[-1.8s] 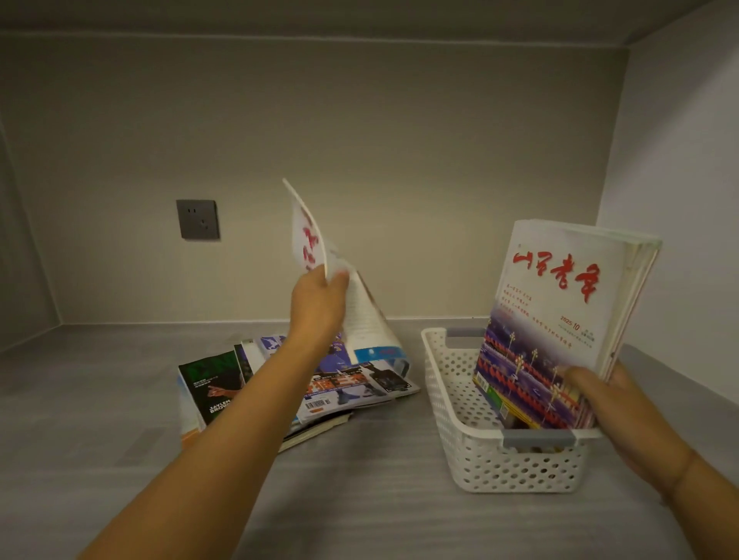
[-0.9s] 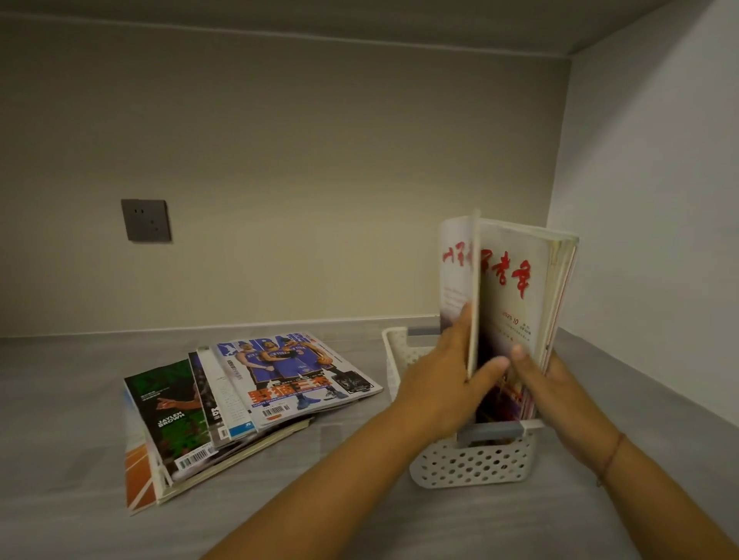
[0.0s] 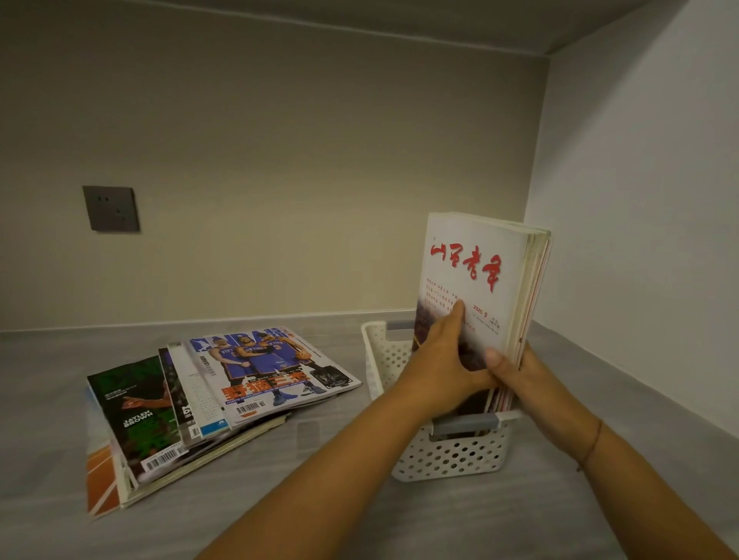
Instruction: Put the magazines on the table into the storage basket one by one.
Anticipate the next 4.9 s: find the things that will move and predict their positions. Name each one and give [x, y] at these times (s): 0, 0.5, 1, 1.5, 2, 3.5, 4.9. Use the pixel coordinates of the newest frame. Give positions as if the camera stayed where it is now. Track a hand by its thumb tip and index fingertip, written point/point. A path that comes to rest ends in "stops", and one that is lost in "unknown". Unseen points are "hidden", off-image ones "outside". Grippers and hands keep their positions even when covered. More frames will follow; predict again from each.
stack of white magazines with red calligraphy and purple cover photo: [528, 306] [546, 313] [552, 309] [553, 307] [550, 313] [535, 310] [545, 313]
white magazine with red calligraphy and brown cover photo: [468, 314] [485, 315] [487, 317] [487, 315] [485, 316] [514, 298] hidden
dark blue NBA magazine: [267, 367] [267, 367] [235, 376] [210, 384] [228, 248] [471, 295] [471, 317]
left hand: [505, 369]/[461, 295] [292, 325]/[283, 318] [229, 370]/[184, 367] [201, 378]/[196, 384] [257, 259]/[258, 245] [497, 326]/[459, 280] [464, 350]/[453, 307]
right hand: [479, 348]/[473, 306] [483, 353]/[495, 314] [487, 355]/[495, 317] [487, 355]/[494, 317] [485, 355]/[492, 317] [496, 331]/[483, 302] [482, 353]/[485, 314]

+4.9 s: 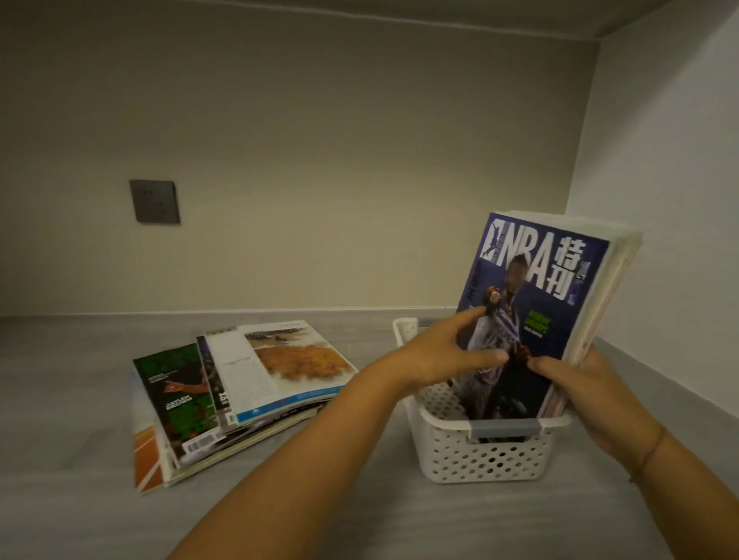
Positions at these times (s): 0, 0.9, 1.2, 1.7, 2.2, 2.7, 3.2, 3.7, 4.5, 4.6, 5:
stack of white magazines with red calligraphy and purple cover photo: [597, 316] hidden hidden [598, 315] [601, 312] [606, 304] [604, 307] [607, 305] [608, 309] [607, 305] hidden
dark blue NBA magazine: [525, 318] [516, 317] [522, 318] [521, 318] [528, 318] [580, 295] [584, 290] [582, 290] hidden hidden hidden
white magazine with red calligraphy and brown cover photo: [281, 367] [256, 373] [272, 366] [354, 228] [443, 261] [553, 305] [542, 311] [518, 299] [532, 307] [528, 308] [491, 320]
left hand: [506, 352]/[494, 307] [229, 375]/[188, 370] [226, 348]/[226, 347] [328, 228]/[342, 231] [449, 286]/[446, 276] [543, 367]/[522, 313] [551, 400]/[526, 300] [468, 280]/[449, 286] [478, 286]/[491, 296] [460, 283]/[460, 282] [259, 359]/[198, 352]
right hand: [524, 355]/[528, 315] [531, 360]/[532, 337] [529, 361]/[530, 326] [525, 357]/[528, 321] [525, 358]/[528, 320] [542, 334]/[530, 299] [527, 347]/[530, 302] [526, 347]/[531, 314] [526, 350]/[534, 308] [526, 352]/[532, 309] [532, 349]/[533, 310]

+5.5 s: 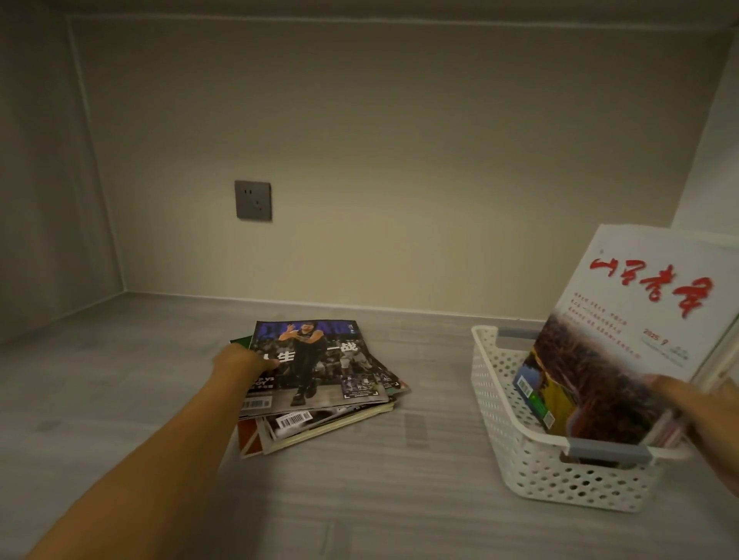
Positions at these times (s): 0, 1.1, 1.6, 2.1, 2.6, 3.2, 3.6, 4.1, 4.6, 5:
white magazine with red calligraphy and brown cover photo: [626, 336] [630, 337] [634, 337] [704, 316] hidden hidden hidden hidden hidden hidden
white NBA magazine with dark back cover: [312, 364] [379, 270] [520, 241] [615, 319] [620, 335] stops
green Celtics basketball magazine: [307, 419] [307, 419] [307, 419] [307, 419] [307, 419] [307, 419] [329, 392] [356, 361] [416, 237] [522, 261]
left hand: [281, 363]/[245, 367] [361, 262]/[362, 252] [522, 266]/[501, 221] [654, 385]/[629, 322] [516, 326]/[515, 318] [340, 364]/[275, 361] unknown
right hand: [649, 368]/[644, 358] [640, 373]/[643, 329] [632, 373]/[639, 330] [657, 353]/[630, 322] [618, 373]/[633, 342] [620, 375]/[637, 344] [618, 373]/[634, 341] [618, 373]/[633, 339] [619, 374]/[632, 346] [617, 375]/[630, 349]

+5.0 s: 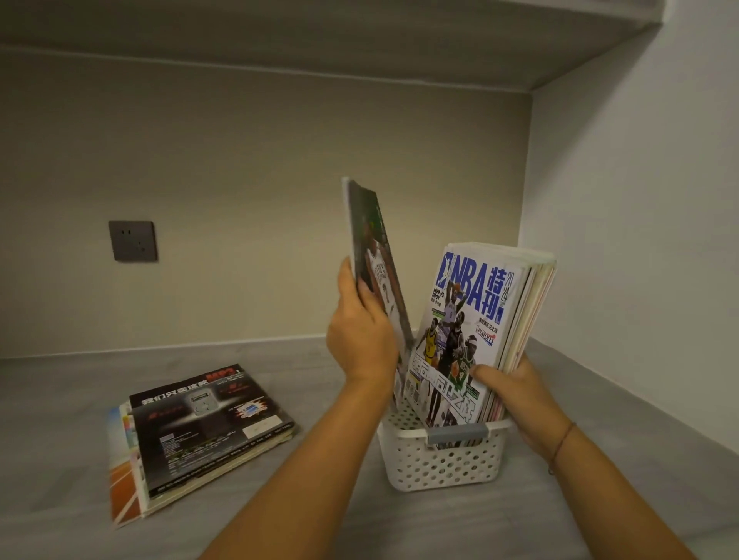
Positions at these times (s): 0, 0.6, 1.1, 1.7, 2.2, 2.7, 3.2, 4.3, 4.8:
stack of white magazines with red calligraphy and purple cover photo: [531, 321] [522, 317] [517, 316] [524, 318] [525, 318] [524, 318] [523, 319] [530, 321] [534, 321]
white NBA magazine with dark back cover: [460, 338] [489, 316] [495, 320] hidden hidden hidden hidden hidden hidden
green Celtics basketball magazine: [380, 283] [442, 313] [448, 329] [447, 339] [448, 339] [449, 340] [449, 340] [475, 264] [480, 264]
magazine with woman on cover and black MP3 ad on back: [208, 424] [208, 424] [208, 424] [208, 424] [193, 423] [221, 392] [347, 274] [456, 346] [455, 350]
left hand: [359, 281]/[344, 259] [460, 329]/[445, 298] [479, 353]/[457, 309] [290, 355]/[273, 355] [198, 425]/[140, 443] [188, 367]/[186, 371] [321, 266]/[320, 252] [450, 358]/[444, 346] [236, 430]/[175, 440]
right hand: [464, 368]/[468, 345] [465, 354]/[464, 322] [451, 388]/[455, 330] [457, 383]/[470, 348] [458, 382]/[472, 346] [456, 382]/[472, 348] [458, 383]/[470, 349] [455, 376]/[470, 341] [460, 377]/[472, 349]

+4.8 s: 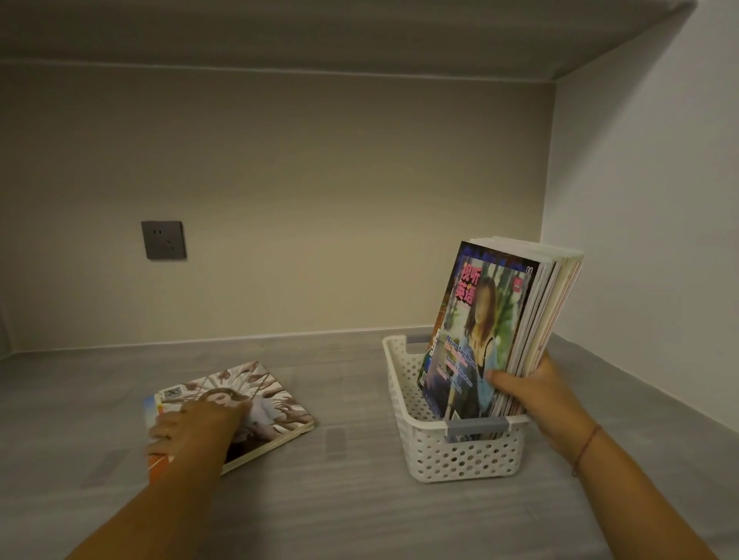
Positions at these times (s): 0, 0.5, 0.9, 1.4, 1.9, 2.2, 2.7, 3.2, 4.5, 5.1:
green Celtics basketball magazine: [500, 257] [501, 257] [500, 257] [500, 255] [499, 255] [499, 254] [495, 256] [484, 251] [495, 253] [496, 252]
magazine showing a girl surrounded by hands: [231, 413] [226, 419] [225, 417] [228, 402] [299, 275] [382, 270] [446, 303] [468, 331] [470, 342] [470, 340]
left hand: [262, 419]/[205, 428] [214, 411]/[176, 422] [202, 406]/[185, 421] [183, 384]/[182, 394] [268, 273]/[272, 272] [366, 277]/[361, 268] [445, 320]/[444, 297] [503, 348]/[487, 326] [239, 400]/[199, 407] [203, 412]/[159, 419]
right hand: [481, 371]/[493, 344] [481, 371]/[492, 344] [480, 370]/[492, 342] [481, 371]/[491, 344] [480, 371]/[489, 345] [480, 372]/[488, 342] [478, 370]/[482, 333] [476, 378]/[479, 330] [481, 373]/[492, 341] [479, 372]/[490, 339]

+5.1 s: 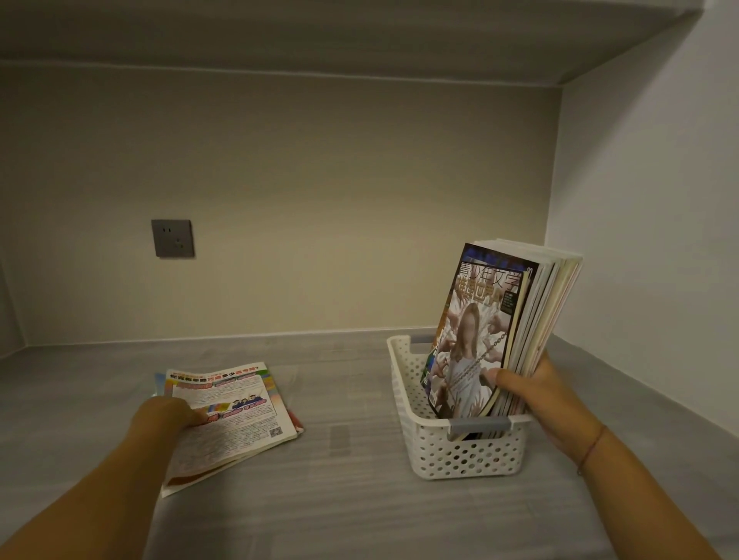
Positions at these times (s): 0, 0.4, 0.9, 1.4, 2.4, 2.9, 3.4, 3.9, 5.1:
white magazine with red title and text-filled back: [226, 417] [225, 411] [213, 405] [304, 401] [452, 305] [475, 332] [464, 331] [465, 338] [464, 339]
orange and blue running track magazine: [294, 424] [294, 424] [294, 424] [294, 424] [294, 424] [294, 424] [294, 424] [294, 424] [223, 415]
left hand: [210, 407]/[166, 413] [193, 396]/[183, 404] [173, 403]/[165, 405] [259, 381]/[263, 385] [445, 330]/[433, 296] [503, 414]/[483, 355] [502, 409]/[471, 325] [376, 354]/[364, 338] [195, 425]/[169, 419]
right hand: [482, 371]/[493, 339] [482, 372]/[494, 339] [483, 373]/[492, 341] [483, 371]/[495, 340] [482, 371]/[494, 338] [489, 365]/[491, 325] [478, 372]/[486, 326] [480, 372]/[492, 331] [483, 375]/[491, 332]

